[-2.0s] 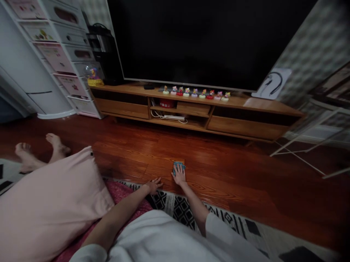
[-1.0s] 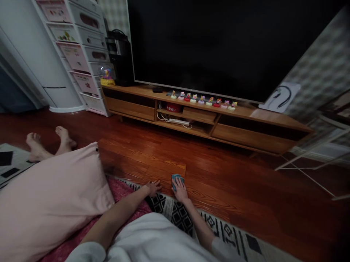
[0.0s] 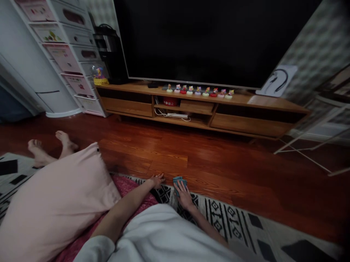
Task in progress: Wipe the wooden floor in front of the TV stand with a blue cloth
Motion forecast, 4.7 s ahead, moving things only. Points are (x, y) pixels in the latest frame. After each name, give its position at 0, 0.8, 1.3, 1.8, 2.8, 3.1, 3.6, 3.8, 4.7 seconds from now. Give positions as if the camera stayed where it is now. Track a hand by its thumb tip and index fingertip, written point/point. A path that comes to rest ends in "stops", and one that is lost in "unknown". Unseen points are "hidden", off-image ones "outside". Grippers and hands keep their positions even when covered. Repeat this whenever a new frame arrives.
blue cloth: (179, 183) (189, 183) (189, 172) (196, 170) (185, 179) (205, 171) (186, 177) (205, 167) (192, 167)
left hand: (162, 190)/(166, 180) (161, 188)/(166, 180) (161, 188)/(165, 179) (161, 188)/(164, 180) (163, 191)/(170, 184) (163, 191)/(171, 185) (165, 189)/(173, 183) stops
right hand: (175, 193)/(173, 183) (184, 191)/(183, 181) (183, 178)/(184, 170) (188, 173)/(191, 165) (179, 184)/(180, 175) (197, 173)/(200, 167) (181, 184)/(180, 175) (197, 169)/(200, 164) (186, 171)/(188, 164)

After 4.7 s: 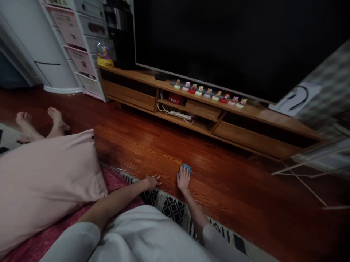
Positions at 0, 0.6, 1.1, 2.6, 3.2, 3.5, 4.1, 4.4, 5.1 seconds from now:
blue cloth: (185, 171) (182, 168) (170, 177) (176, 176) (178, 185) (199, 183) (179, 174) (193, 182) (207, 186)
left hand: (153, 191)/(162, 185) (150, 191)/(160, 183) (149, 189)/(156, 180) (148, 185)/(154, 177) stops
right hand: (178, 174)/(181, 167) (176, 172)/(178, 165) (164, 183)/(164, 174) (170, 182)/(171, 173) (172, 189)/(173, 181) (191, 183)/(194, 178) (173, 177)/(174, 171) (184, 184)/(187, 178) (198, 185)/(202, 180)

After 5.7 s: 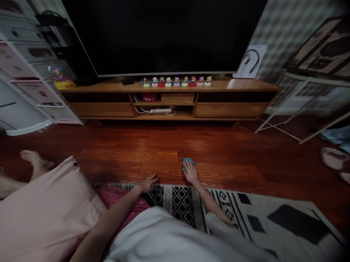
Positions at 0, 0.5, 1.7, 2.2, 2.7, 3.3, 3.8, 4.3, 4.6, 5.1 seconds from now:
blue cloth: (188, 164) (194, 170) (195, 157) (194, 151) (167, 159) (162, 165) (153, 161) (138, 168) (155, 171) (144, 170)
left hand: (151, 188)/(159, 178) (162, 194)/(170, 183) (170, 186)/(176, 176) (169, 183)/(176, 175) (167, 186)/(161, 167) (165, 179)/(167, 166) (154, 165)/(157, 158) (141, 172)/(145, 166) (155, 176)/(161, 172) (145, 177)/(150, 168)
right hand: (184, 169)/(183, 163) (187, 174)/(189, 167) (193, 164)/(191, 157) (188, 153)/(191, 148) (161, 167)/(161, 159) (179, 165)/(179, 158) stops

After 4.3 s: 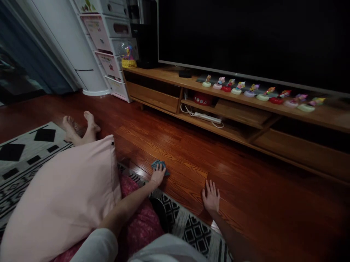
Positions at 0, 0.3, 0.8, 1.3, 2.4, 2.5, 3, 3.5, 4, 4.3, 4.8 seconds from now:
blue cloth: (160, 167) (174, 181) (164, 173) (158, 166) (165, 160) (164, 156) (153, 138) (198, 168) (154, 153) (175, 176) (152, 161)
left hand: (161, 174)/(166, 169) (173, 187)/(180, 185) (163, 181)/(171, 174) (158, 172)/(165, 166) (166, 168)/(169, 158) (168, 163)/(168, 153) (158, 140)/(155, 135) (197, 179)/(204, 169) (156, 159)/(160, 151) (171, 185)/(179, 176) (153, 168)/(157, 161)

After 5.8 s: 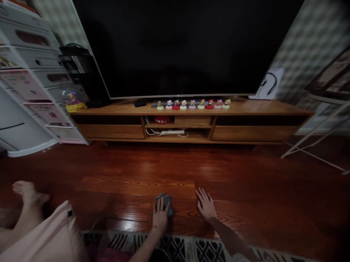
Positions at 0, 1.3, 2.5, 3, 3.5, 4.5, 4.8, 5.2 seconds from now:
blue cloth: (164, 204) (162, 201) (160, 208) (130, 203) (169, 208) (140, 200) (145, 205) (158, 201)
left hand: (163, 214)/(168, 202) (160, 212)/(167, 200) (162, 218)/(164, 206) (134, 211)/(136, 199) (169, 218)/(173, 207) (141, 210)/(144, 198) (147, 214)/(149, 203) (158, 212)/(161, 201)

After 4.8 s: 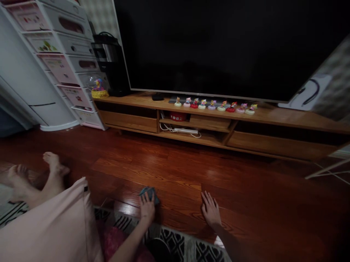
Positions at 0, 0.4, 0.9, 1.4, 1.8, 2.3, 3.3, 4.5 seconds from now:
blue cloth: (149, 196) (162, 195) (167, 202) (136, 190) (176, 207) (142, 192) (160, 195) (178, 205)
left hand: (151, 205)/(153, 195) (161, 205)/(165, 195) (165, 212)/(171, 202) (137, 198)/(141, 188) (172, 215)/(180, 207) (143, 201)/(148, 189) (157, 206)/(164, 196) (171, 214)/(181, 207)

